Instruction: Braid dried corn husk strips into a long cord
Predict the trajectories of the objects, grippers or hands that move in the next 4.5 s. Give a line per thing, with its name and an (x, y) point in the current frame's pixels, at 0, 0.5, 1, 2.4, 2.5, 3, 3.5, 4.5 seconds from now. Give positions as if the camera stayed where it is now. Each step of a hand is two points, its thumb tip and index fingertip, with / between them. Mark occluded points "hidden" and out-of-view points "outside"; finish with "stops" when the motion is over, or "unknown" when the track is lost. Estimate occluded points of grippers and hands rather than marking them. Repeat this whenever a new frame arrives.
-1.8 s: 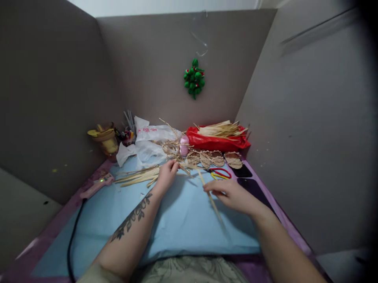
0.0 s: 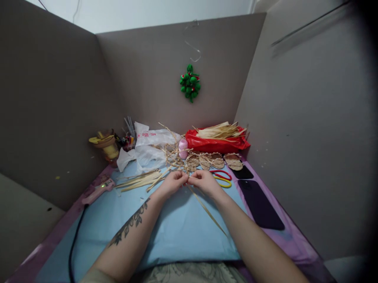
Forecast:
left hand: (190, 175)/(187, 183) (189, 176)/(187, 184) (186, 172)/(184, 179) (189, 175)/(188, 181) (191, 175)/(191, 180) (192, 177)/(195, 175) (192, 176)/(190, 182) (188, 169)/(185, 176)
right hand: (188, 180)/(192, 182) (190, 178)/(192, 180) (185, 182)/(185, 184) (192, 175)/(193, 177) (192, 173)/(193, 177) (195, 171)/(196, 175) (192, 175)/(193, 177) (192, 173)/(189, 171)

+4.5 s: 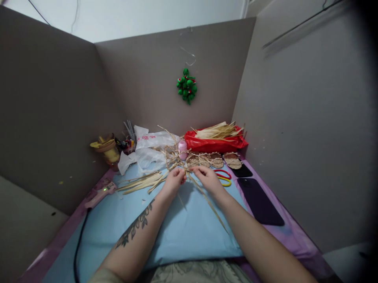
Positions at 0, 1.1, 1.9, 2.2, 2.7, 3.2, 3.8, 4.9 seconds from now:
braided corn husk cord: (184, 164) (188, 165) (188, 165) (188, 165) (186, 166) (188, 165) (193, 163) (192, 162)
long narrow corn husk strip: (213, 211) (213, 211) (213, 211) (213, 211) (213, 211) (213, 211) (215, 208) (179, 185)
left hand: (187, 170)/(185, 176) (193, 178)/(195, 181) (192, 176)/(191, 182) (191, 175)/(189, 182) (186, 169)/(184, 175) (189, 174)/(189, 182) (197, 181)/(200, 182) (162, 159)/(160, 159)
right hand: (191, 173)/(189, 172) (194, 173)/(194, 177) (191, 176)/(195, 179) (192, 175)/(195, 176) (187, 180)/(183, 178) (191, 175)/(194, 178) (202, 166)/(206, 170) (203, 166)/(207, 168)

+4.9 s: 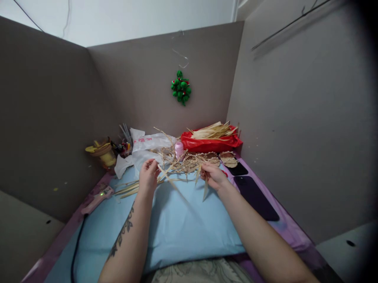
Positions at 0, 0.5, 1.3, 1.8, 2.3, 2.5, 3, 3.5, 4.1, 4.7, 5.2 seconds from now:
long narrow corn husk strip: (174, 186) (196, 189) (196, 204) (196, 204) (196, 206) (196, 208) (196, 203) (202, 196) (201, 195) (201, 194) (203, 199)
left hand: (159, 161)/(156, 161) (186, 177)/(184, 177) (183, 173)/(182, 176) (187, 178)/(184, 178) (189, 180)/(186, 182) (190, 181)/(186, 182) (190, 179)/(185, 176) (190, 181)/(188, 187) (184, 174)/(184, 179) (183, 172)/(183, 178) (188, 177)/(186, 183)
right hand: (199, 167)/(203, 169) (186, 176)/(190, 180) (185, 180)/(190, 183) (185, 181)/(188, 182) (187, 182)/(189, 184) (186, 183)/(190, 185) (188, 182)/(190, 180) (189, 182)/(189, 181) (193, 187)/(184, 176) (192, 186)/(184, 175) (188, 178)/(190, 179)

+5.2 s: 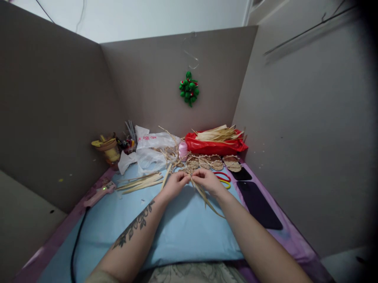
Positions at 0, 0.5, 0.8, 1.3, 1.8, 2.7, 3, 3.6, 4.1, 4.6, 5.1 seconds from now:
long narrow corn husk strip: (206, 200) (207, 203) (201, 205) (195, 198) (199, 199) hidden hidden hidden hidden hidden hidden

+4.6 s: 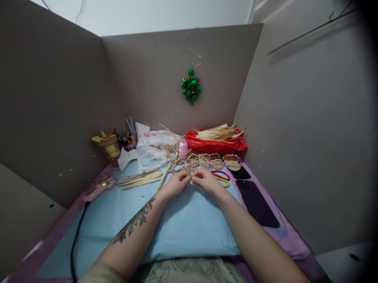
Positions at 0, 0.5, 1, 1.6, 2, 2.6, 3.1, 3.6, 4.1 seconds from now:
left hand: (191, 177)/(189, 184) (186, 172)/(185, 177) (186, 169)/(185, 175) (187, 174)/(188, 179) (192, 181)/(195, 185) (192, 178)/(193, 178) (192, 175)/(189, 182) (194, 177)/(191, 182) (195, 175)/(192, 182)
right hand: (193, 179)/(194, 181) (188, 177)/(188, 180) (189, 174)/(189, 171) (192, 173)/(192, 177) (193, 175)/(193, 177) (192, 175)/(194, 179) (192, 175)/(193, 178) (193, 173)/(195, 176) (196, 171)/(194, 171)

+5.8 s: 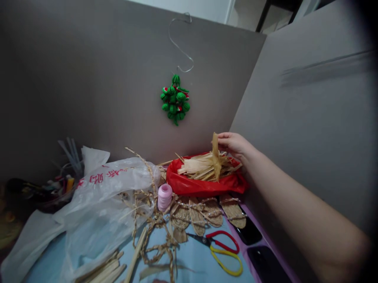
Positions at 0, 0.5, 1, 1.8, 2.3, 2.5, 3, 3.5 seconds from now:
braided corn husk cord: hidden hidden hidden (167, 235) (174, 225) (177, 226) (180, 229) (179, 225)
wide corn husk strip: (216, 156) (214, 155) (193, 182) (183, 190) (177, 210) (182, 214) (185, 236) (185, 232)
right hand: (213, 142)/(215, 140) (213, 147)/(215, 143) (192, 167)/(195, 168) (190, 187)/(182, 183) (176, 201)/(172, 195) (183, 198)/(185, 198) (182, 205)/(181, 202) (181, 207)/(184, 206)

